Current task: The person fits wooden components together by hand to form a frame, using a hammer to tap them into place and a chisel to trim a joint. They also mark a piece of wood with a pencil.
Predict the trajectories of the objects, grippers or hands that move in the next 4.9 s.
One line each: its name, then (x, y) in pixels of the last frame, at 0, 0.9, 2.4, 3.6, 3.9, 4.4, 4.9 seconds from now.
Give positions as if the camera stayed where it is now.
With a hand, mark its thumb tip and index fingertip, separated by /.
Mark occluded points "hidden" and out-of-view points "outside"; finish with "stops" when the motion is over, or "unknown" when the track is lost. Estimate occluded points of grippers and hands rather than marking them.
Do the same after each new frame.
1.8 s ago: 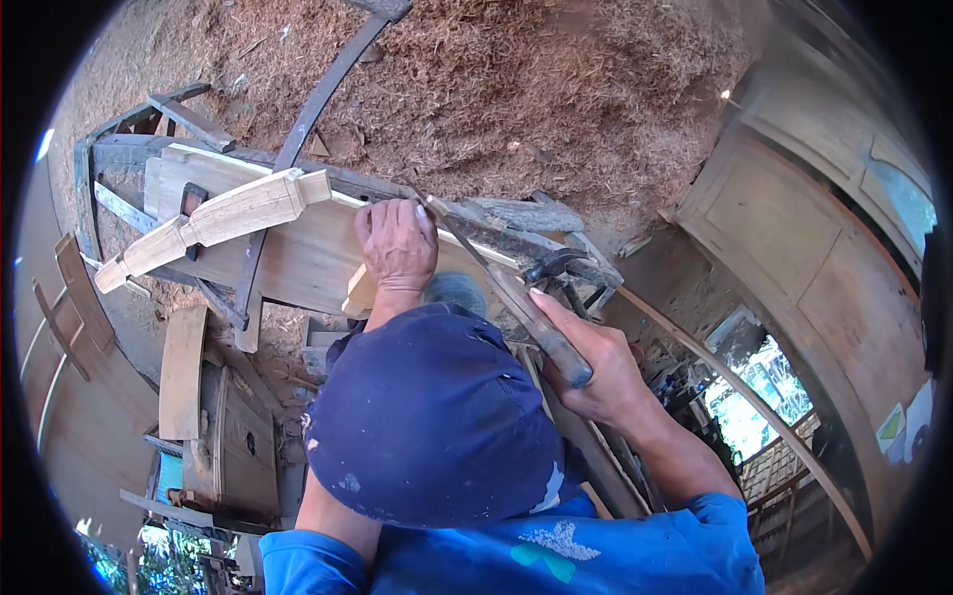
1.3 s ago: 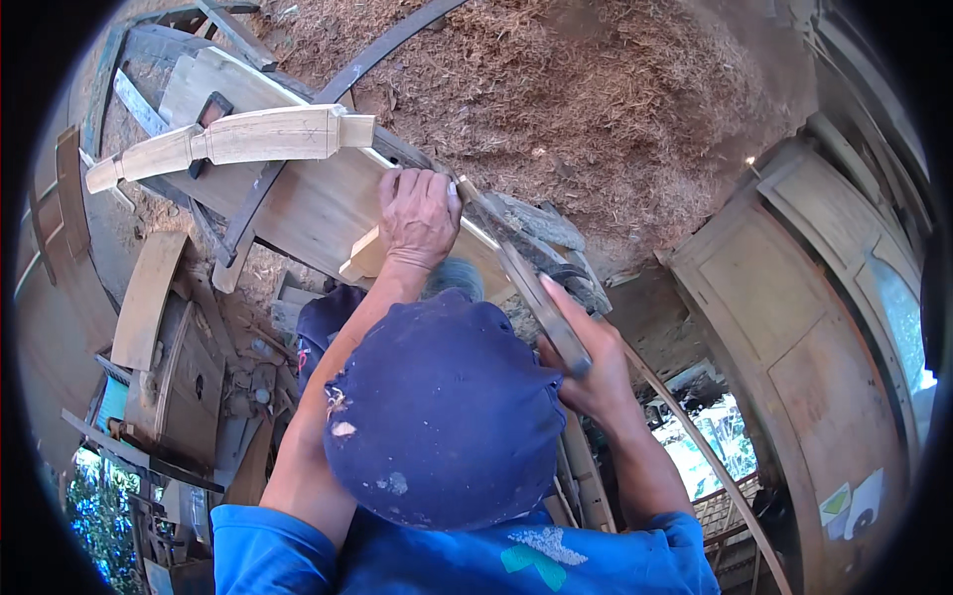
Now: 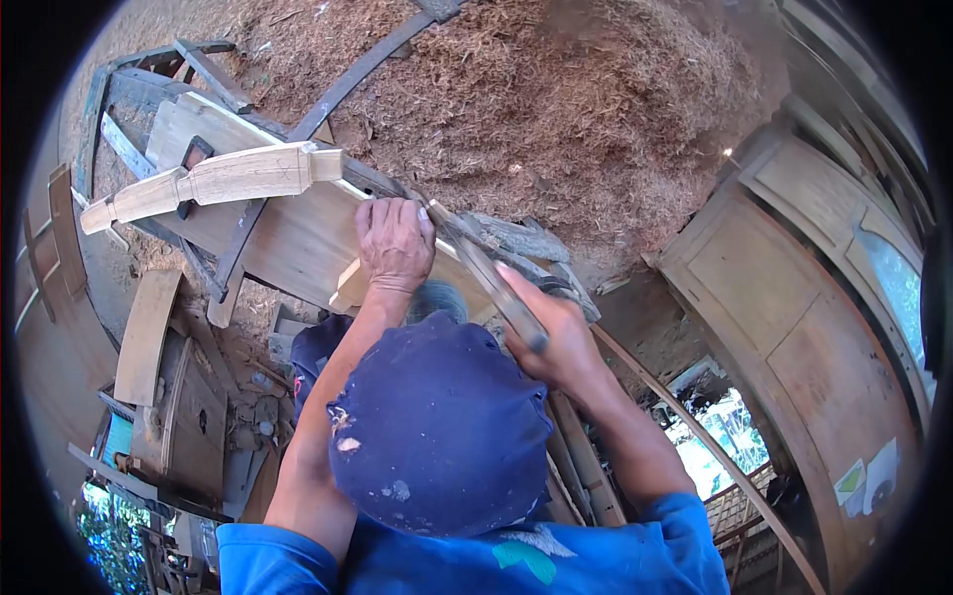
short wooden piece with tenon: (351, 283) (352, 283) (366, 258) (324, 346) (346, 342) (346, 327) (325, 385)
hand saw: (481, 269) (466, 248) (566, 271) (523, 319) stops
left hand: (423, 215)/(417, 213) (429, 216)/(422, 213) (456, 216)/(441, 191) (283, 348)/(298, 337) (302, 349)/(316, 351) (341, 353)/(339, 337) (330, 393)/(320, 368)
right hand: (516, 338)/(506, 275) (502, 323)/(498, 256) (501, 331)/(529, 312) (361, 360)/(355, 328) (364, 330)/(366, 321) (369, 325)/(373, 321) (337, 381)/(316, 356)

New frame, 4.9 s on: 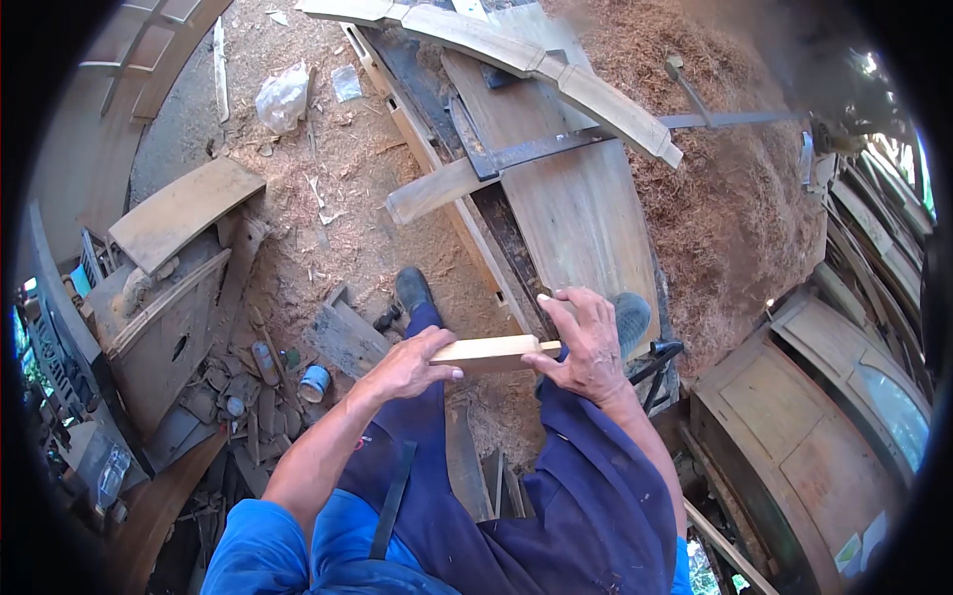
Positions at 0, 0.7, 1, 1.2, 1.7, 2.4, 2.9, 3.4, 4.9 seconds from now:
short wooden piece with tenon: (488, 353) (622, 333) (694, 340) (721, 326) (674, 295) (655, 321) (678, 346) (668, 380) (683, 397)
long carved wooden rail: (503, 52) (509, 61) (492, 67) (518, 69) (632, 158) (669, 219) (677, 270) (667, 292) (599, 212)
left hand: (465, 373)/(461, 342) (491, 25)/(427, 52) (482, 38)/(454, 35) (519, 50)/(476, 27) (658, 197)/(627, 117) (677, 268)/(669, 196) (693, 294)/(682, 240) (679, 304)/(664, 266) (586, 231)/(571, 201)
right hand: (535, 345)/(548, 300) (597, 381)/(631, 313) (653, 389)/(688, 322) (700, 361)/(723, 322) (669, 335)/(690, 281) (658, 357)/(665, 309) (681, 353)/(682, 316) (669, 385)/(673, 353) (660, 417)/(702, 385)

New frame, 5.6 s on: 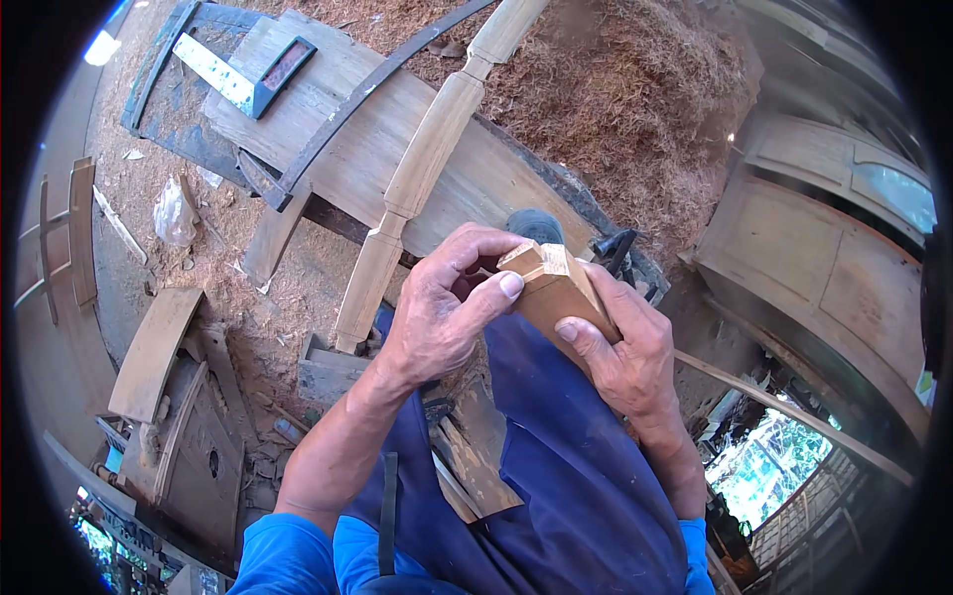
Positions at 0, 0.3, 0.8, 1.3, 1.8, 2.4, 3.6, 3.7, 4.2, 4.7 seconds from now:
short wooden piece with tenon: (563, 300) (561, 303) (500, 209) (496, 251) (524, 225) (488, 248) stops
claw hammer: (616, 256) (616, 256) (616, 256) (616, 256) (616, 256) (616, 256) (616, 256) (616, 256) (626, 277) (658, 302)
flat metal chisel blade: hidden hidden hidden hidden hidden (620, 318) (638, 174) (633, 180) (588, 157) (588, 124)
left hand: (517, 280)/(527, 248) (523, 270)/(518, 227) (519, 150)/(491, 120) (516, 207)/(516, 184) (524, 228)/(509, 209) (513, 207)/(495, 190) (652, 234)/(628, 237) (642, 228)/(626, 238) (591, 183)/(587, 190) (592, 174)/(585, 167)
right hand: (560, 326)/(588, 265) (551, 316)/(567, 263) (488, 183)/(526, 170) (606, 233)/(612, 233) (595, 292)/(626, 288) (602, 345)/(608, 347) (630, 250)/(636, 253) (621, 250)/(629, 254) (621, 297)/(637, 284) (631, 313)/(641, 315)

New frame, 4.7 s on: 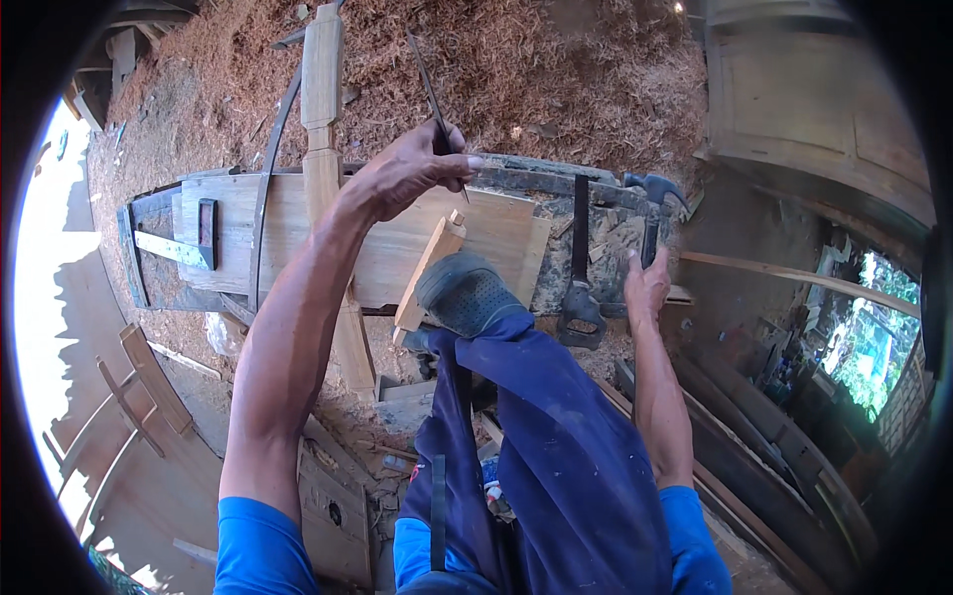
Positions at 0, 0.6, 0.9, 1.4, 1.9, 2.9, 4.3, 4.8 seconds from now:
short wooden piece with tenon: (427, 275) (427, 275) (427, 275) (427, 275) (427, 275) (427, 275) (427, 275) (413, 258)
claw hammer: (651, 235) (664, 216) (663, 186) (661, 151) (648, 87) (583, 118) hidden hidden
flat metal chisel blade: (436, 115) (490, 135) (491, 136) (501, 146) (498, 141) (507, 154) (599, 207) (577, 227)
left hand: (468, 159)/(465, 154) (487, 172)/(485, 177) (487, 171)/(483, 178) (490, 178)/(492, 172) (488, 176)/(494, 166) (489, 184)/(494, 175) (529, 234)/(517, 215) (471, 205)/(463, 192)
right hand: (634, 254)/(648, 251) (643, 217)/(645, 210) (640, 195)/(648, 176) (651, 161)/(656, 142) (646, 108)/(650, 88) (607, 147)/(594, 102) (582, 219)/(582, 212) (570, 253)/(584, 244)

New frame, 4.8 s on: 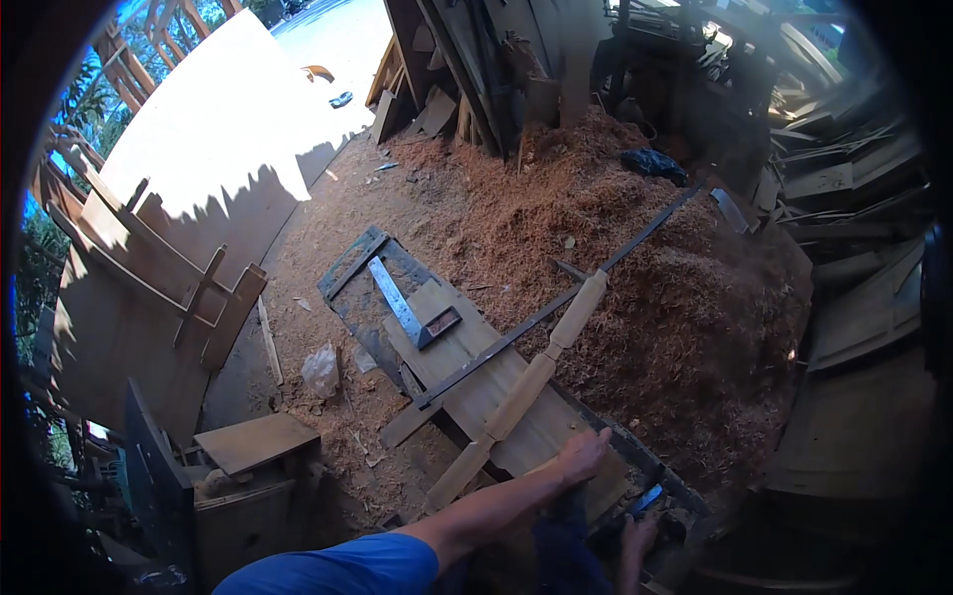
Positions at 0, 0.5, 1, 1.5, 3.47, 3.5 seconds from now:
short wooden piece with tenon: (558, 451) (565, 432) (573, 411) (544, 484) (550, 492) (550, 492)
long carved wooden rail: (526, 390) (526, 390) (526, 390) (528, 400) (538, 418) (538, 418)
left hand: (597, 448)/(596, 438) (597, 429)/(590, 428) (562, 375)/(554, 366) (493, 478)/(473, 448) (494, 468)/(499, 467) (494, 468)/(499, 467)
right hand: (628, 517)/(640, 515) (622, 473)/(625, 466) (570, 460)/(600, 416) (558, 511)/(568, 475) (563, 505)/(566, 478) (563, 505)/(565, 479)

